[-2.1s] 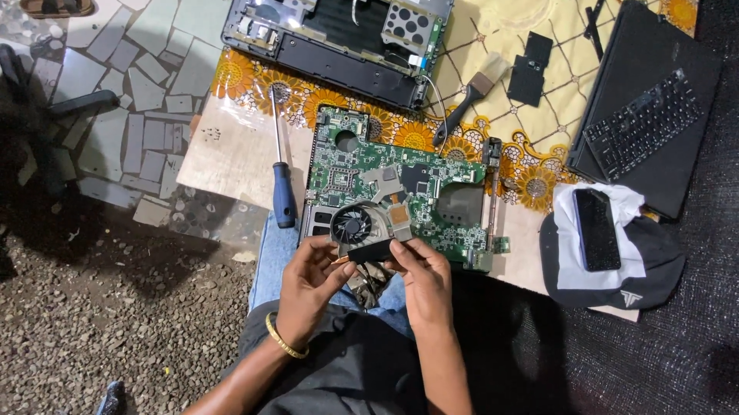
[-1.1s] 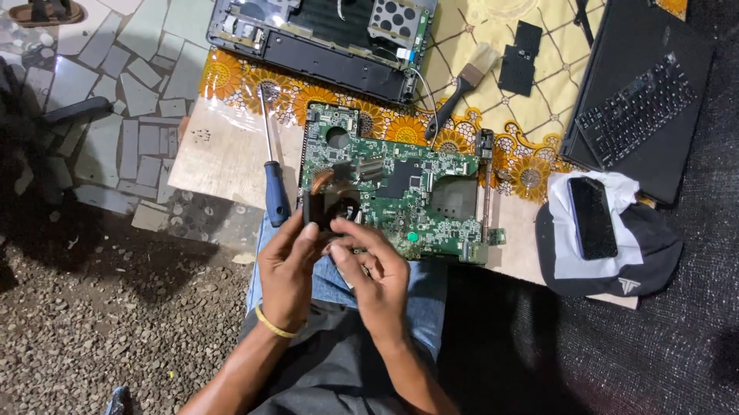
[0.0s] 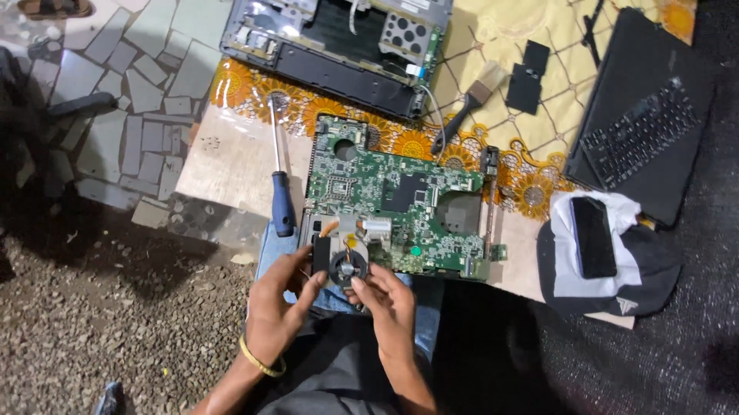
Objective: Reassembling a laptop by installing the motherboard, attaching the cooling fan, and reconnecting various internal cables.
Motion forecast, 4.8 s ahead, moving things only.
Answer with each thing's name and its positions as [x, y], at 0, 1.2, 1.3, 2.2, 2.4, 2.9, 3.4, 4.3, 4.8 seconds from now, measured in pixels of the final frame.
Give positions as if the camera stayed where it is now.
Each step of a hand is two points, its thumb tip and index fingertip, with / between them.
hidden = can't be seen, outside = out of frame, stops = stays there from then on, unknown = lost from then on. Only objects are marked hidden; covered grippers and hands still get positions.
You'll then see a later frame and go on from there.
cooling fan with heatsink: [349, 254] [520, 263] [518, 263] [524, 262] [521, 230] [536, 101] [534, 106] [537, 121] [537, 121]
left hand: [323, 280]/[314, 247] [336, 272]/[340, 265] [350, 283]/[355, 280] unknown
right hand: [358, 286]/[360, 268] [517, 301]/[522, 282] [515, 300]/[519, 284] [520, 296]/[526, 282] [527, 262]/[526, 248] [542, 129]/[550, 125] [541, 133]/[547, 130] [425, 208]/[438, 216] [446, 197]/[454, 229]

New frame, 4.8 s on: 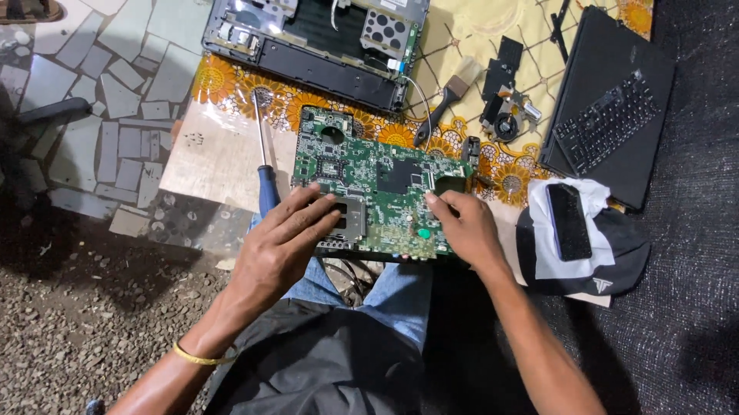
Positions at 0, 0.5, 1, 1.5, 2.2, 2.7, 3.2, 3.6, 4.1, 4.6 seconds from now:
green laptop motherboard: [385, 187] [434, 164] [397, 93] [382, 126] [379, 151] [360, 168] [366, 139] [387, 135] [381, 122] [344, 48]
left hand: [321, 226]/[344, 215] [354, 150]/[369, 147] [303, 44]/[307, 29] [312, 81]/[313, 77] [328, 210]/[315, 173] [295, 213]/[283, 170] [307, 108]/[311, 88] [313, 92]/[297, 65] [324, 84]/[306, 69] [276, 33]/outside
right hand: [432, 194]/[440, 225] [525, 144]/[532, 177] [557, 145]/[537, 136] [473, 168]/[472, 163] [459, 75]/[459, 60] [467, 140]/[458, 133] [456, 152]/[456, 145] [463, 183]/[465, 177] [463, 175]/[463, 169] [431, 118]/[435, 108]

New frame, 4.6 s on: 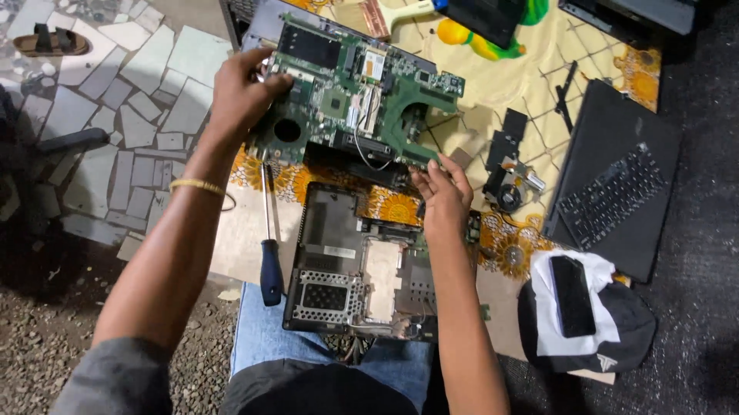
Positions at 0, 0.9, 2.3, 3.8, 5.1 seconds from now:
cooling fan with heatsink: [512, 187] [512, 187] [512, 187] [514, 165] [360, 293]
green laptop motherboard: [352, 101] [346, 96] [409, 275] [422, 251] [422, 251]
gray laptop top case: [329, 75] [325, 90] [389, 268] [402, 249] [394, 246]
left hand: [288, 83]/[271, 51] [281, 64]/[242, 53] [327, 262]/[298, 232] [322, 267]/[319, 240] [333, 293]/[330, 261]
right hand: [434, 168]/[438, 158] [415, 136]/[427, 128] [469, 277]/[482, 267] [477, 171]/[517, 182] [367, 317]/[397, 276]

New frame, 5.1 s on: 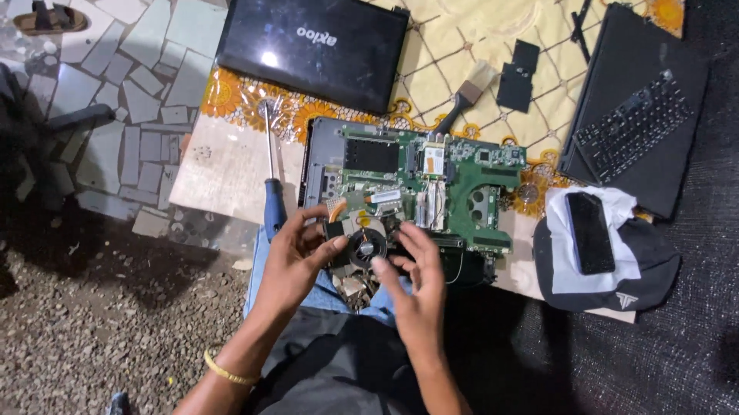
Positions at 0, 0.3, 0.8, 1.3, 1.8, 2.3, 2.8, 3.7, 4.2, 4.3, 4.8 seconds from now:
cooling fan with heatsink: [363, 232] [369, 231] [374, 230] [372, 227] [367, 229] [372, 222] [378, 215] [382, 220] [382, 216] [382, 215] [378, 226]
left hand: [341, 244]/[336, 214] [348, 232]/[342, 204] [357, 227]/[348, 204] [351, 223]/[349, 205] [351, 231]/[351, 213] [374, 241]/[375, 218] [385, 248]/[383, 217] [395, 254]/[386, 214] [395, 253]/[388, 213] [395, 253]/[387, 212] [298, 218]/[272, 185]
right hand: [375, 264]/[404, 225] [406, 240]/[422, 208] [410, 233]/[418, 208] [401, 229]/[410, 205] [411, 231]/[411, 211] [427, 221]/[421, 199] [411, 217]/[410, 190] [407, 222]/[415, 192] [405, 187]/[403, 179] [400, 183]/[396, 177] [394, 184]/[393, 178]

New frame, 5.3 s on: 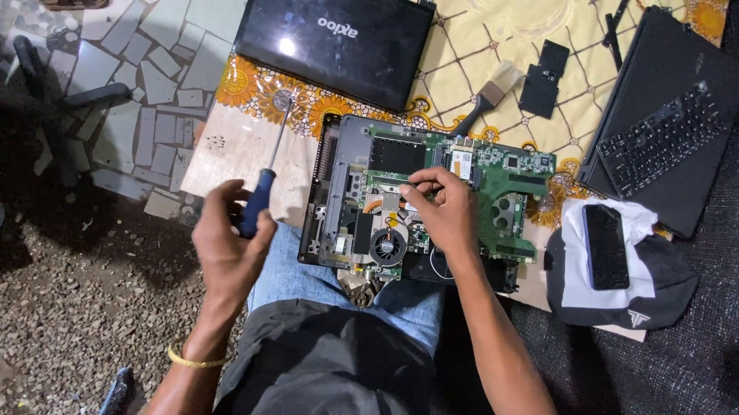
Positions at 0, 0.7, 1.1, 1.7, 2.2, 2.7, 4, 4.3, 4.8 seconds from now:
blue-handled screwdriver: [266, 178] [329, 141] [381, 158] [390, 162] hidden hidden hidden hidden [413, 140]
left hand: [266, 211]/[242, 179] [285, 90]/[341, 100] [379, 104]/[399, 138] [390, 113]/[410, 142] [456, 166]/[467, 153] [459, 165]/[472, 116] [441, 169]/[472, 147] [455, 170]/[487, 130] [456, 162]/[464, 140]
right hand: [404, 191]/[413, 182] [390, 198]/[412, 189] [390, 196]/[411, 191] [389, 197]/[411, 194] [404, 205]/[417, 168] [408, 178]/[418, 136] [403, 201]/[414, 140] [415, 204]/[420, 160] [414, 184]/[417, 143]

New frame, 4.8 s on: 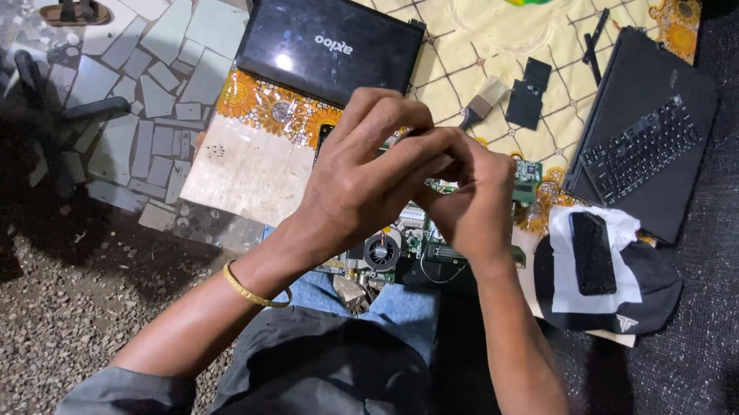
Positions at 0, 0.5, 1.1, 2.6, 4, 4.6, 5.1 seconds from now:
blue-handled screwdriver: [404, 138] [409, 132] [415, 125] [448, 133] hidden hidden hidden
left hand: [443, 156]/[450, 136] [432, 193]/[449, 167] [439, 158]/[454, 116] [464, 170]/[491, 135] [481, 163]/[504, 123] [480, 162]/[492, 131] [482, 169]/[509, 147]
right hand: [406, 182]/[408, 142] [404, 155]/[417, 151] [407, 197]/[426, 141] [431, 187]/[448, 156] [433, 155]/[451, 121] [433, 136]/[437, 147] [439, 174]/[448, 177]

